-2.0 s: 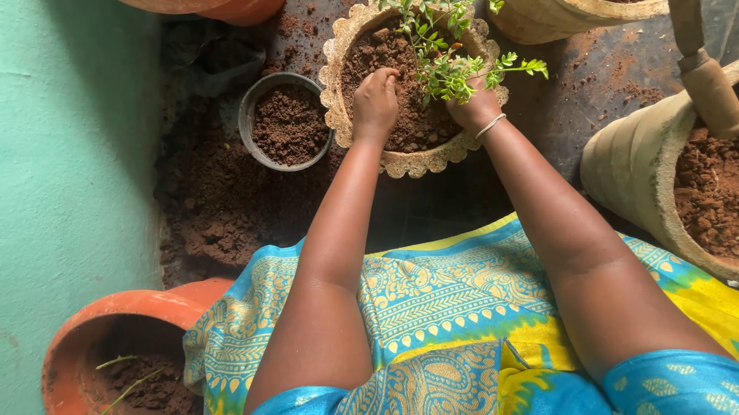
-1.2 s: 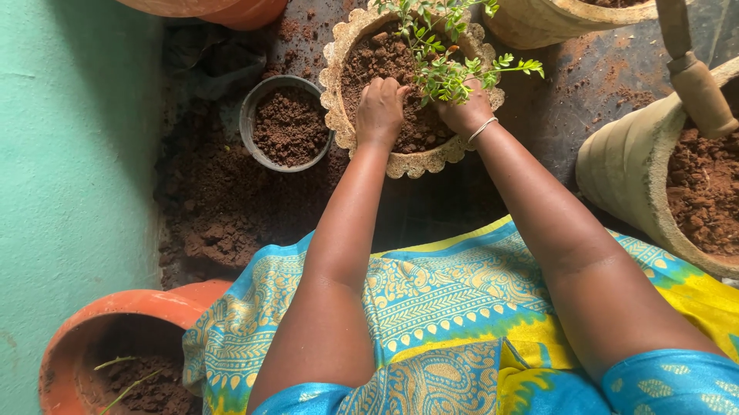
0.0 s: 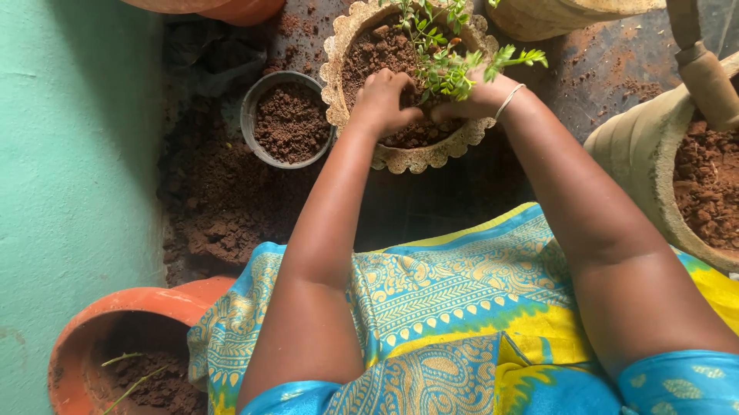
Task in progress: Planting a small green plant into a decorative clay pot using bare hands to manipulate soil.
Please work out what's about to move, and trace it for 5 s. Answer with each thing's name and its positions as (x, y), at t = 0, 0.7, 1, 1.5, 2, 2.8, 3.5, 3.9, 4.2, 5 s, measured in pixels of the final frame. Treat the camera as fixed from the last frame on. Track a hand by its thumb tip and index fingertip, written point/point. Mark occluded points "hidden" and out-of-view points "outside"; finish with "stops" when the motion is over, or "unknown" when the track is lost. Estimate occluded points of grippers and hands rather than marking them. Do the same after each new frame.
left hand: (424, 107)/(409, 87) (423, 129)/(431, 106) (406, 98)/(406, 88) (393, 65)/(396, 72) (411, 97)/(388, 90) (395, 74)/(398, 77) (394, 68)/(388, 63) (378, 56)/(383, 19) (381, 56)/(385, 52) (398, 58)/(385, 63)
right hand: (440, 102)/(434, 82) (439, 125)/(434, 85) (441, 100)/(446, 74) (440, 90)/(434, 69) (434, 89)/(435, 71) (422, 100)/(423, 85) (440, 84)/(439, 77) (426, 89)/(428, 61) (425, 100)/(451, 66) (432, 96)/(446, 69)

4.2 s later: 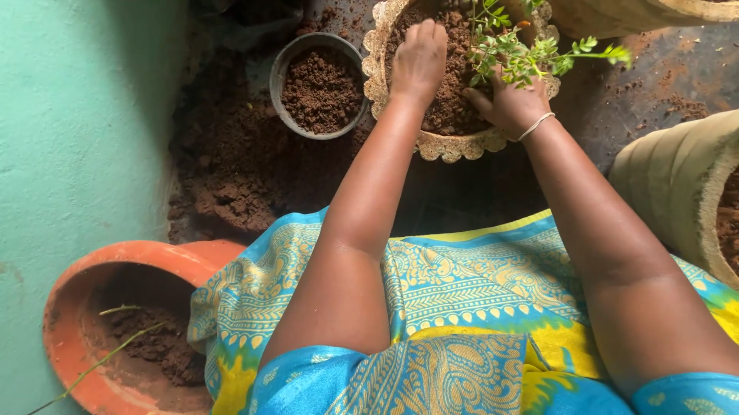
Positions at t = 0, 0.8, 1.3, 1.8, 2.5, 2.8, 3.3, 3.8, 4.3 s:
handful of brown soil: hidden hidden hidden (446, 64) (350, 66) (349, 65) (340, 71) (331, 70) (345, 72)
left hand: (428, 42)/(433, 39) (446, 47)/(432, 51) (455, 54)/(440, 55) (433, 54)/(438, 47) (352, 63)/(342, 48) (345, 61)/(339, 51) (333, 63)/(337, 62) (320, 51)/(338, 71) (339, 72)/(349, 67)
right hand: (467, 95)/(499, 64) (474, 92)/(492, 66) (465, 78)/(492, 57) (454, 64)/(451, 52) (351, 72)/(344, 50) (352, 66)/(345, 53) (341, 67)/(340, 59) (337, 60)/(346, 64) (345, 75)/(342, 68)

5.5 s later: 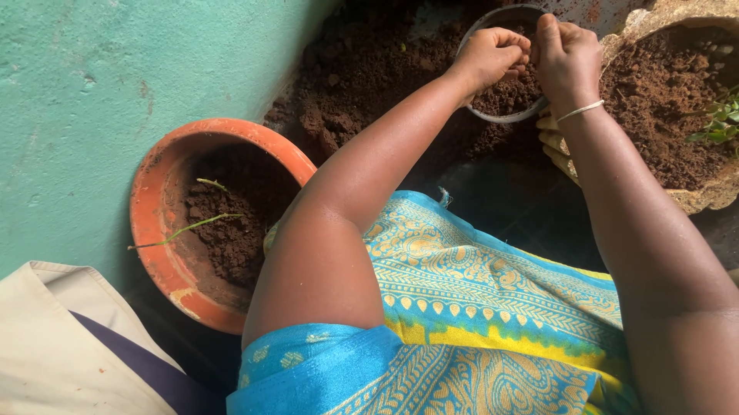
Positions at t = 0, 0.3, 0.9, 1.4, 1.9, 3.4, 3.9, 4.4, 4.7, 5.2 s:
handful of brown soil: (528, 55) (509, 50) (525, 59) (531, 51) (510, 52) (519, 61) (512, 61) (515, 61) (516, 67) (512, 62)
left hand: (521, 50)/(528, 48) (512, 33)/(524, 38) (509, 55)/(520, 50) (520, 38)/(519, 58) (500, 47)/(511, 42) (512, 50)/(514, 51) (502, 53)/(511, 52) (501, 60)/(506, 59) (508, 58)/(513, 60) (510, 54)/(518, 46)
right hand: (541, 22)/(538, 52) (520, 52)/(518, 38) (539, 40)/(534, 52) (537, 28)/(533, 56) (521, 55)/(515, 41) (528, 59)/(534, 45) (526, 56)/(535, 54) (531, 56)/(535, 55) (531, 58)/(526, 54) (517, 58)/(519, 50)

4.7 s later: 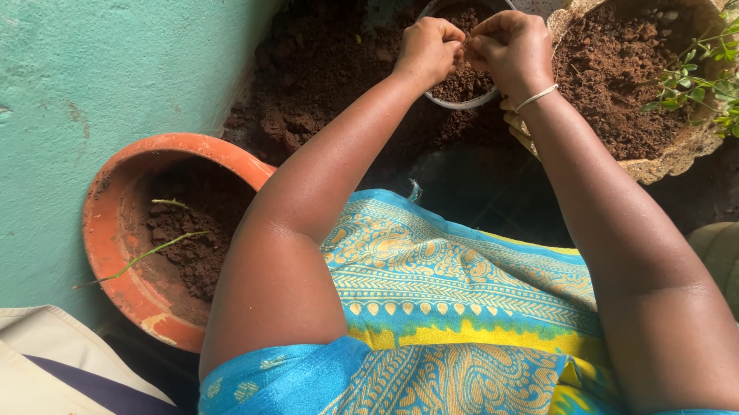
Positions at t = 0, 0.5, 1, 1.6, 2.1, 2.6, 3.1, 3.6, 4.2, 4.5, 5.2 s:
handful of brown soil: (466, 48) (462, 44) (462, 36) (471, 39) (474, 40) (484, 38) hidden hidden hidden hidden hidden
left hand: (458, 40)/(464, 42) (459, 36)/(466, 26) (449, 29)/(462, 18) (460, 40)/(463, 29) (466, 43)/(470, 26) (487, 39)/(494, 16) (544, 103)/(580, 59) (540, 136)/(580, 55) (547, 105)/(564, 83) (547, 88)/(564, 79) (536, 117)/(565, 70)
right hand: (479, 38)/(473, 34) (465, 40)/(465, 32) (476, 38)/(471, 27) (468, 45)/(473, 30) (483, 46)/(488, 41) (496, 45)/(485, 32) (545, 107)/(565, 62) (558, 132)/(562, 95) (577, 105)/(587, 91) (577, 107)/(585, 95) (552, 127)/(571, 73)

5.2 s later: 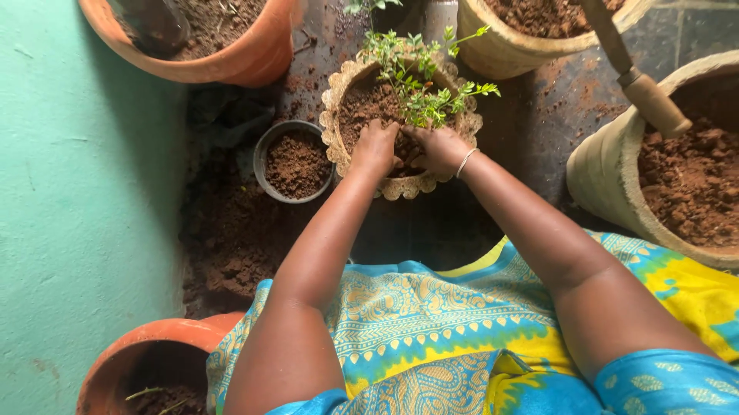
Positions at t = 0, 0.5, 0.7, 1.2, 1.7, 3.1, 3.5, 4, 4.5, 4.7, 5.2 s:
left hand: (399, 166)/(396, 127) (389, 151)/(391, 130) (388, 146)/(389, 126) (397, 132)/(391, 124) (398, 133)/(392, 133) (391, 131)/(393, 130) (389, 124)/(391, 125) (389, 125)/(385, 123) (377, 119)/(382, 113) (375, 118)/(381, 111) (380, 110)/(384, 107)
right hand: (415, 166)/(402, 126) (403, 157)/(400, 126) (407, 143)/(405, 130) (399, 133)/(394, 131) (396, 140)/(391, 130) (398, 132)/(398, 130) (399, 131)/(395, 128) (396, 135)/(396, 132) (394, 136)/(390, 132) stops

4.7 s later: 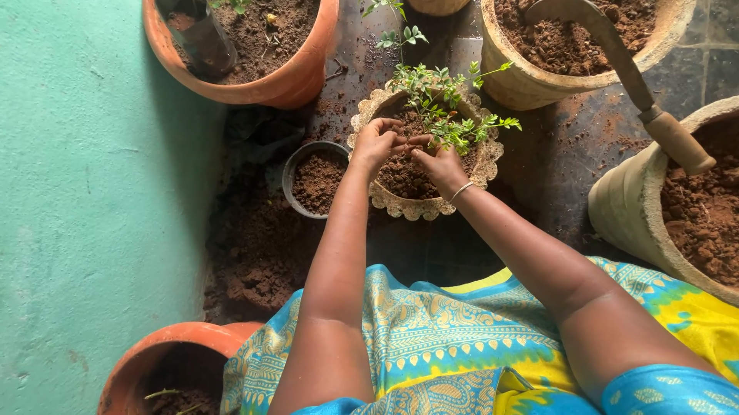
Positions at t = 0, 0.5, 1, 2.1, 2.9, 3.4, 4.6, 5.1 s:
handful of brown soil: (405, 141) (405, 141) (405, 140) (411, 148) (417, 145) (416, 142) (419, 149) (414, 145)
left hand: (394, 132)/(400, 125) (400, 124)/(404, 121) (396, 122)/(405, 131) (401, 127)/(408, 140) (411, 144)/(412, 137) (414, 145)/(410, 136) (423, 153)/(421, 148) (408, 152)/(406, 143)
right hand: (411, 152)/(408, 144) (410, 150)/(404, 145) (412, 147)/(406, 147) (420, 136)/(413, 146) (419, 148)/(423, 140) (415, 147)/(420, 139) (419, 138)/(423, 142) (416, 150)/(409, 142)

